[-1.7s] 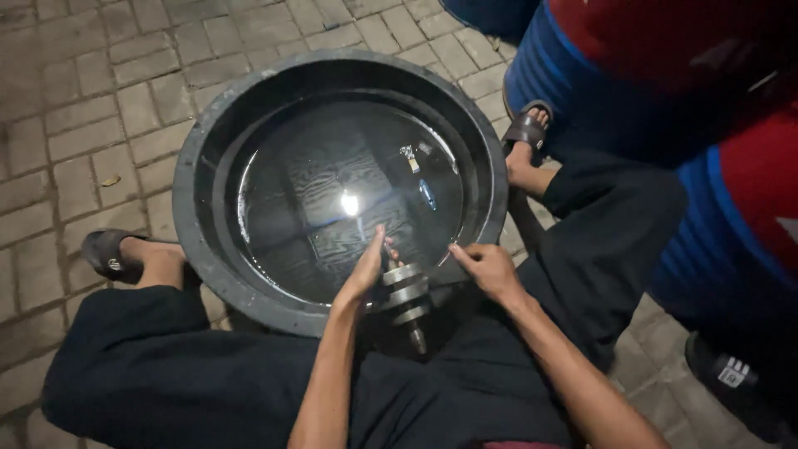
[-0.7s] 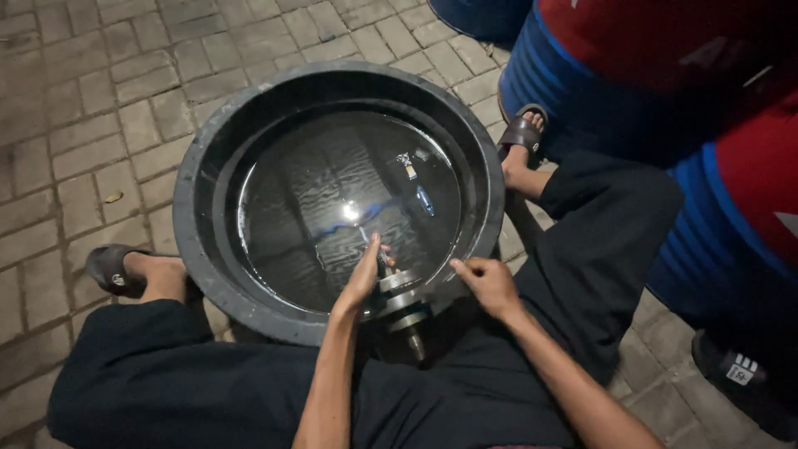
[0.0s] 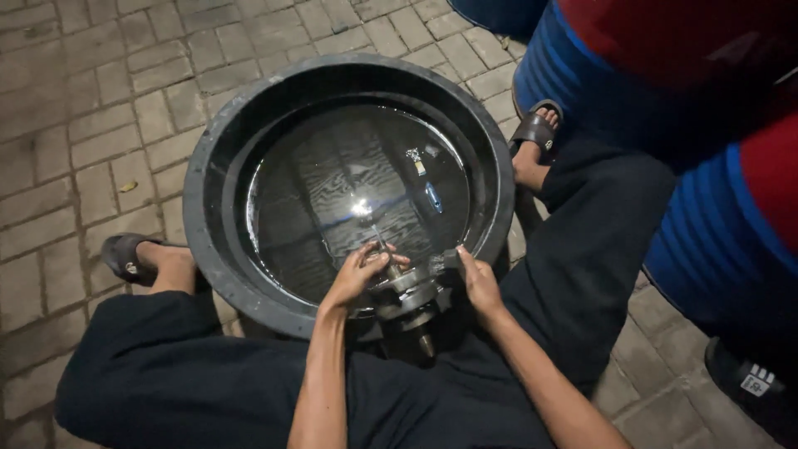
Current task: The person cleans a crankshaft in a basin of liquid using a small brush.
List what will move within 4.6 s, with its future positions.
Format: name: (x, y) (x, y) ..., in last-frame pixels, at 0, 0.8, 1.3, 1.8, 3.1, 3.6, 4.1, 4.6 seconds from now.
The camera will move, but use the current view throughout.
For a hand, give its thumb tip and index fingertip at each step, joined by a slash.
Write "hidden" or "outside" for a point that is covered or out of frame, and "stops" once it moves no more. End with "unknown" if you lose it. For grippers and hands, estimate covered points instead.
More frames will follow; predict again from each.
dark wire brush: (431, 267) (421, 276) (409, 291) (420, 286) (434, 278) stops
left hand: (391, 257)/(396, 248) (394, 238)/(402, 256) (398, 242)/(403, 254) stops
right hand: (464, 252)/(468, 281) (441, 255)/(448, 274) (418, 265)/(425, 279) (434, 260)/(441, 273) (451, 255)/(457, 269) (441, 255)/(452, 269) (435, 254)/(443, 269) (440, 250)/(452, 274)

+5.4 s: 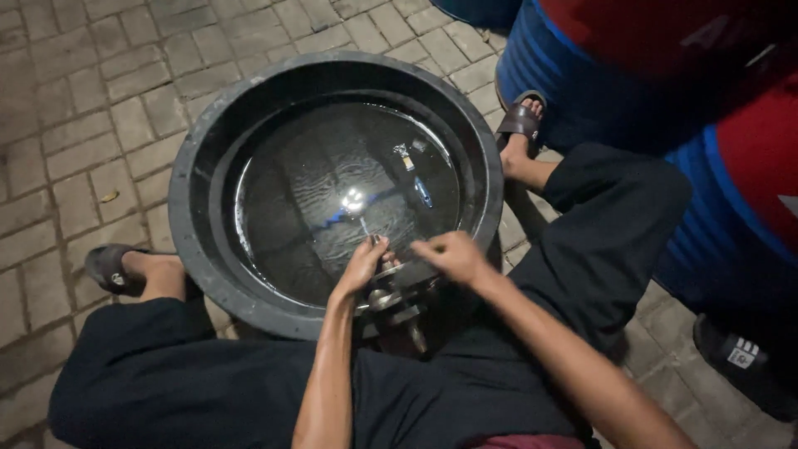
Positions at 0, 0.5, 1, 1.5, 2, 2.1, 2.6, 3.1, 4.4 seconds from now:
dark wire brush: (409, 274) (403, 284) (392, 293) (394, 299) (422, 285) (439, 277) (437, 276) (463, 243) (411, 288)
right hand: (417, 245)/(426, 263) (411, 252)/(423, 265) (395, 261)/(409, 266) (396, 267)/(408, 273) (428, 258)/(433, 266) (451, 254)/(459, 271) (453, 253)/(462, 276) (472, 251)/(473, 224) (417, 293)/(425, 270)

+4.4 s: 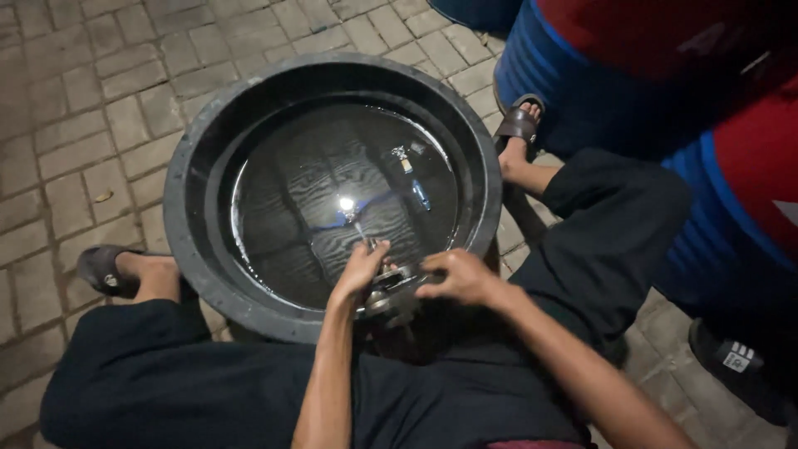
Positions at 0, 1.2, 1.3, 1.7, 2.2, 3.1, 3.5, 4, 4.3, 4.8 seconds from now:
dark wire brush: (409, 293) (435, 275) (426, 283) (426, 283) (433, 275) (455, 216) (426, 219) (420, 225) (417, 237) (415, 239)
left hand: (391, 242)/(393, 257) (387, 241)/(387, 257) (388, 244)/(387, 261) (384, 240)/(387, 254) (385, 242)/(384, 250) (380, 235)/(379, 258) (379, 228)/(376, 262) (379, 231)/(379, 257) (383, 226)/(384, 252) (396, 239)/(395, 253)
right hand: (415, 297)/(423, 275) (446, 277)/(460, 273) (435, 280)/(442, 273) (438, 284)/(447, 273) (450, 272)/(468, 275) (454, 209)/(445, 228) (416, 222)/(416, 232) (411, 236)/(414, 239) (407, 249)/(406, 257) (404, 253)/(404, 264)

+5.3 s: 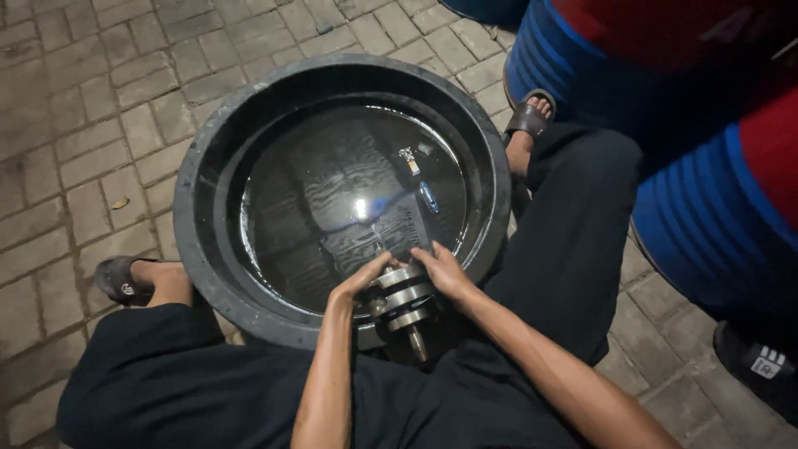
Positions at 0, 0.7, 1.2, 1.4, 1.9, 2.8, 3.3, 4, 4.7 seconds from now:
metal crankshaft: (403, 297) (386, 288) (386, 268) (390, 268) (387, 264) (377, 280) (375, 274) (384, 266) hidden
dark wire brush: (420, 239) (419, 256) (421, 241) (423, 238) (409, 225) (387, 233) (387, 233) (386, 237) (405, 198)
left hand: (394, 252)/(404, 267) (375, 255)/(378, 266) (372, 246)/(370, 239) (372, 236)/(368, 246) (378, 233)/(376, 246) (362, 265)/(360, 269) (358, 266)/(354, 267) (387, 259)/(381, 266) (392, 271)/(382, 275)
right hand: (409, 252)/(410, 260) (407, 258)/(408, 264) (412, 245)/(410, 253) (406, 242)/(407, 251) (385, 233)/(398, 248) (371, 254)/(385, 257) (382, 249)/(394, 256) (384, 259)/(395, 257) (413, 212)/(414, 212)

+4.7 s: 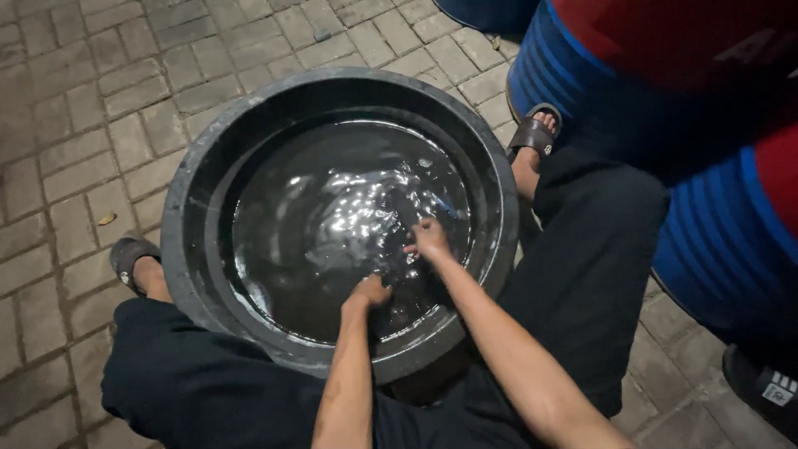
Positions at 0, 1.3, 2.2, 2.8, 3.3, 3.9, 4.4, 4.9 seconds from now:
metal crankshaft: hidden hidden (386, 276) (393, 279) (388, 270) (396, 272) (391, 273) (388, 256)
dark wire brush: (407, 212) (494, 152) (489, 155) stops
left hand: (393, 286)/(382, 288) (384, 273)/(377, 276) (386, 293)/(383, 294) (386, 279)/(387, 285) (390, 279)/(389, 281) (391, 277)/(389, 282) (373, 268)/(377, 275) (360, 257)/(359, 271)
right hand: (414, 226)/(415, 226) (491, 178)/(505, 164) (390, 267)/(396, 258) (391, 273)/(395, 276) (387, 265)/(395, 272) (393, 254)/(400, 265) (408, 268)/(416, 272) (401, 259)/(412, 251)

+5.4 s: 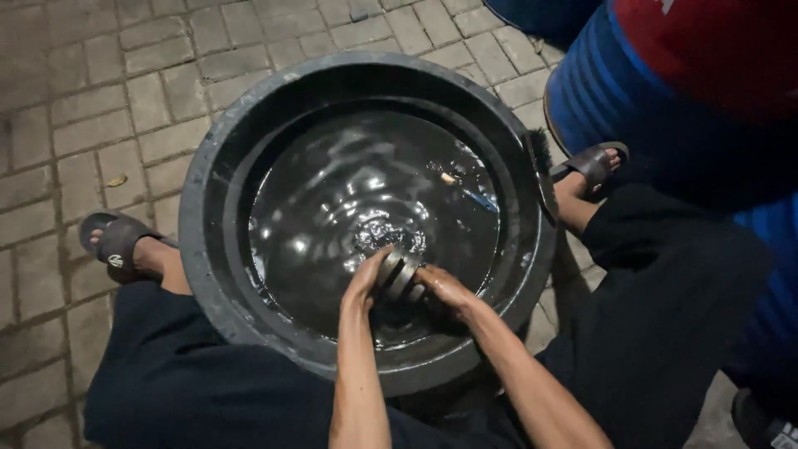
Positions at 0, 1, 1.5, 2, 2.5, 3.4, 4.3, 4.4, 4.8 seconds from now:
metal crankshaft: (400, 277) (388, 310) (386, 309) (390, 303) (388, 304) (384, 302) (377, 313) (379, 320) (377, 323)
left hand: (397, 243)/(392, 255) (374, 280)/(375, 272) (375, 284)/(375, 273) (375, 282)/(374, 273) (374, 279)/(373, 273) (368, 281)/(371, 276) (370, 286)/(376, 277) (371, 293)/(380, 284) (364, 294)/(377, 290)
right hand: (416, 270)/(414, 278) (408, 284)/(401, 284) (406, 291)/(397, 288) (378, 324)/(393, 302) (372, 339)/(386, 293) (374, 321)/(387, 301) (382, 328)/(390, 322) (397, 293)/(386, 303) (383, 335)/(384, 325)

